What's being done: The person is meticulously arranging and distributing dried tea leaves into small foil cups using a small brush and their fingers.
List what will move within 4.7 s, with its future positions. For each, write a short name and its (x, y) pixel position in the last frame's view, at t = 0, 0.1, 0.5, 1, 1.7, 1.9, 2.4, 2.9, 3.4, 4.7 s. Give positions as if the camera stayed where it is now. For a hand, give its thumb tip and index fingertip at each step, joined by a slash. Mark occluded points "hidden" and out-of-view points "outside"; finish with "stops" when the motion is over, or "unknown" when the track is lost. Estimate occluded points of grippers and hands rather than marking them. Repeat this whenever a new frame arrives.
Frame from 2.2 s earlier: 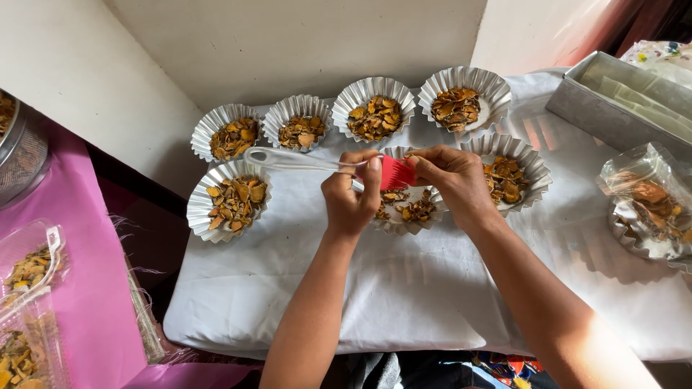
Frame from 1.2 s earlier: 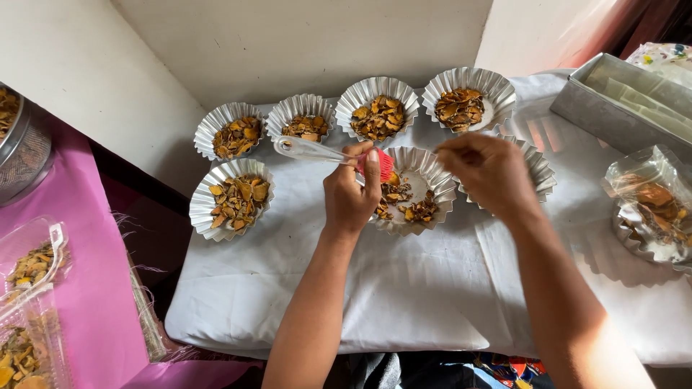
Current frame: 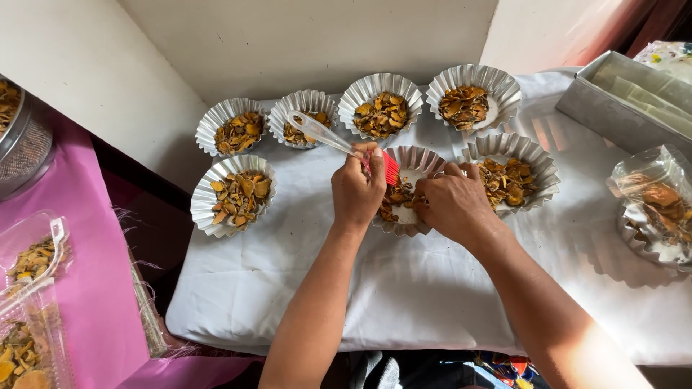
red silicone brush with clear handle: (343, 146) (344, 146) (331, 149) (333, 169) (351, 163) (329, 175) (329, 167) (326, 164) (318, 164) (326, 177)
small dried orange-brown slice: hidden hidden (422, 168) (422, 160) (414, 157) (419, 154) (508, 136) hidden hidden hidden
left hand: (377, 152)/(376, 148) (377, 152)/(377, 149) (369, 147)/(372, 143) (373, 161)/(376, 150) (392, 164)/(394, 159) (378, 164)/(382, 155) (375, 160)/(375, 148) (371, 156)/(370, 145) (364, 150)/(363, 140) (375, 160)/(375, 147)
right hand: (416, 209)/(422, 200) (419, 198)/(423, 195) (420, 168)/(421, 162) (424, 161)/(416, 157) (418, 162)/(413, 159) (425, 156)/(418, 156) (510, 141)/(507, 132) (522, 152)/(518, 173) (389, 215)/(390, 182) (416, 169)/(413, 161)

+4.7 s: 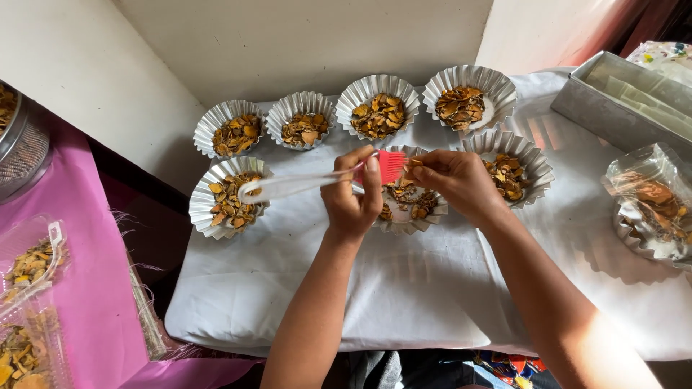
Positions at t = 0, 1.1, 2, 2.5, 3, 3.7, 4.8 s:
red silicone brush with clear handle: (323, 179) (317, 177) (323, 171) (323, 167) (316, 170) (306, 175) (328, 173)
small dried orange-brown slice: (412, 164) (420, 151) (465, 151) hidden hidden hidden hidden
left hand: (372, 162)/(371, 150) (365, 162)/(366, 150) (367, 161)/(366, 151) (366, 158)/(365, 149) (361, 156)/(360, 146) (352, 155)/(351, 145) (373, 159)/(372, 148)
right hand: (412, 171)/(409, 163) (421, 156)/(414, 153) (473, 157)/(468, 153) (492, 170)/(490, 174) (469, 151)/(466, 133) (397, 213)/(398, 202) (401, 178)/(401, 178)

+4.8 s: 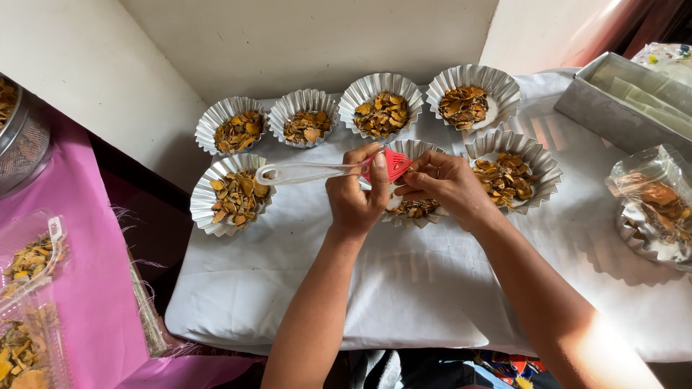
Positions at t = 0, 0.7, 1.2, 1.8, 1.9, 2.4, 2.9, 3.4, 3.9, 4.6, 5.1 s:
red silicone brush with clear handle: (334, 170) (331, 167) (332, 179) (334, 192) (353, 193) (341, 170) (337, 164) (338, 164) (333, 167) (361, 166) (342, 156)
small dried orange-brown slice: (412, 169) (407, 160) (409, 161) (410, 157) (415, 153) (442, 134) hidden hidden hidden hidden hidden
large dried orange slice: hidden hidden hidden hidden hidden (421, 192) (421, 192) (411, 192) (416, 162) (423, 155) (428, 155)
left hand: (380, 156)/(378, 145) (378, 156)/(375, 143) (382, 161)/(378, 148) (378, 165)/(378, 146) (399, 169)/(399, 151) (377, 156)/(374, 140) (376, 152)/(374, 139) (376, 153)/(374, 140) (374, 157)/(374, 145) (394, 162)/(395, 152) (375, 151)/(374, 142)
right hand: (406, 176)/(406, 176) (410, 168)/(406, 167) (411, 165)/(406, 165) (416, 163)/(412, 161) (412, 164)/(409, 161) (447, 149)/(447, 142) (434, 180)/(435, 168) (411, 194)/(411, 189) (416, 164)/(412, 159) (419, 156)/(415, 148) (435, 147)/(431, 138)

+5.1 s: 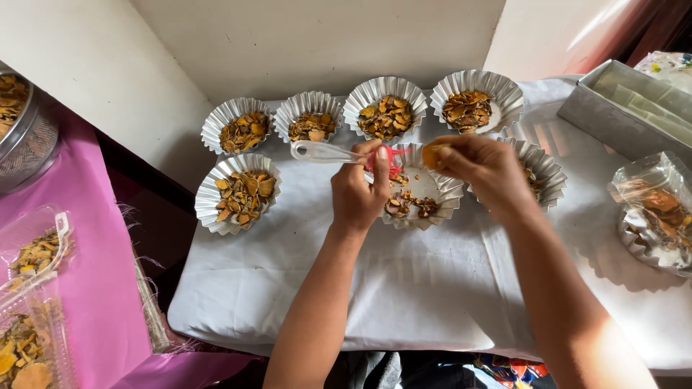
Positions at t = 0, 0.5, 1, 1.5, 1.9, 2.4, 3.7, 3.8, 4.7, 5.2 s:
red silicone brush with clear handle: (348, 157) (339, 155) (337, 150) (330, 152) (334, 163) (350, 174) (345, 153) (342, 153) (343, 174) (341, 162)
large dried orange slice: (434, 157) (482, 168) (530, 179) (530, 179) (530, 179) (530, 179) (530, 179) (530, 179) (530, 179) hidden
pinch of dried brown pieces: hidden hidden hidden (408, 173) (416, 165) (424, 161) hidden hidden hidden hidden
pinch of dried brown pieces: hidden hidden hidden hidden hidden hidden (418, 204) (419, 193) (434, 166) (510, 165)
left hand: (382, 151)/(380, 143) (375, 148)/(373, 141) (373, 147)/(370, 138) (372, 148)/(372, 141) (378, 153)/(380, 146) (397, 165)/(398, 156) (382, 152)/(380, 146) (381, 152)/(381, 145) (394, 163)/(396, 153) (385, 159)/(384, 148)
right hand: (441, 149)/(436, 140) (451, 176)/(448, 155) (392, 207)/(387, 189) (416, 179)/(410, 172) (425, 160)/(419, 157) (426, 161)/(421, 159) (423, 203)/(430, 209) (420, 195)/(422, 194) (430, 162)/(427, 161) (515, 165)/(519, 164)

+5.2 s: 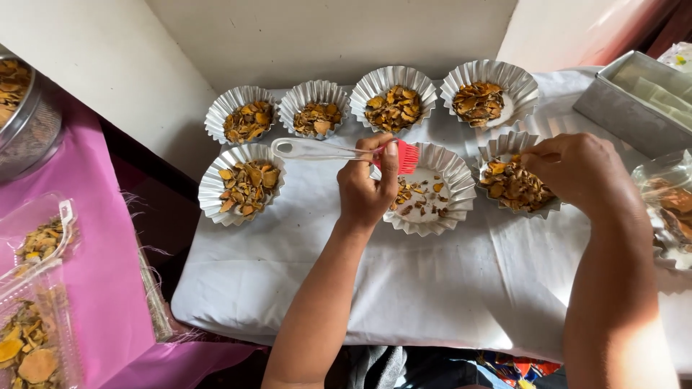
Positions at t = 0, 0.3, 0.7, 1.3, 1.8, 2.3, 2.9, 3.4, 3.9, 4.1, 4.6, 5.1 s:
red silicone brush with clear handle: (346, 153) (335, 148) (349, 135) (353, 133) (354, 132) (353, 133) (355, 146) (341, 148) (344, 143) (339, 142) (332, 143) (335, 157)
pinch of dried brown bits: hidden hidden hidden hidden hidden (399, 199) (439, 169) (461, 153) hidden hidden hidden hidden
pinch of dried brown bits: hidden hidden hidden hidden hidden hidden hidden hidden hidden (403, 206) (425, 159) (436, 162)
left hand: (391, 151)/(390, 140) (380, 144)/(378, 135) (382, 139)/(380, 137) (383, 140)/(383, 138) (381, 140)/(380, 137) (381, 140)/(380, 137) (398, 147)/(400, 142) (386, 147)/(389, 142) (387, 143)/(387, 135) (383, 140)/(381, 131) (377, 139)/(381, 131) (385, 148)/(390, 139)
right hand: (525, 159)/(529, 158) (446, 182)/(446, 163) (422, 187)/(419, 180) (434, 179)/(430, 171) (391, 213)/(392, 185) (403, 207)/(398, 196) (438, 173)/(438, 164) (464, 161)/(458, 148) (435, 194)/(433, 174) (403, 218)/(407, 192) (425, 168)/(422, 162) (437, 160)/(430, 156)

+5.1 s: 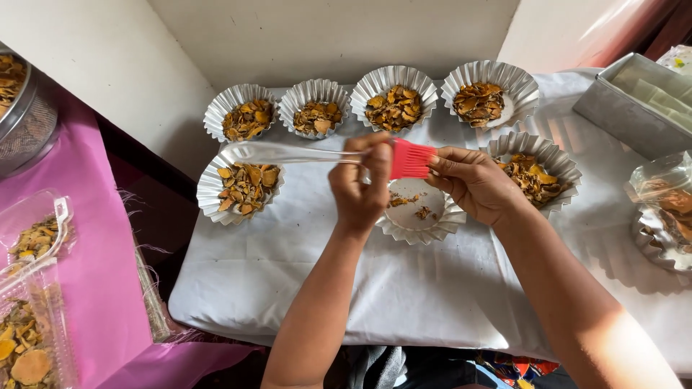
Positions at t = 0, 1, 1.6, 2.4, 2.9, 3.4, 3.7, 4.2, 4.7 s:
red silicone brush with clear handle: (333, 157) (352, 134) (347, 131) (350, 132) (335, 145) (332, 143) (331, 141) (418, 157) (398, 143)
pinch of dried brown crumbs: hidden hidden (390, 198) (392, 199) (438, 160) (438, 159) (506, 153) hidden hidden
left hand: (384, 149)/(388, 139) (387, 141)/(385, 138) (380, 141)/(380, 140) (382, 141)/(381, 139) (382, 139)/(391, 132) (380, 139)/(386, 132) (375, 139)/(380, 132) (434, 179)/(432, 178) (416, 158)/(406, 169)
right hand: (435, 161)/(428, 157) (440, 202)/(430, 195) (400, 199)/(399, 186) (398, 203)/(395, 198) (438, 157)/(432, 155) (448, 153)/(440, 152) (507, 155)/(506, 153) (491, 155)/(492, 160) (459, 173)/(458, 163)

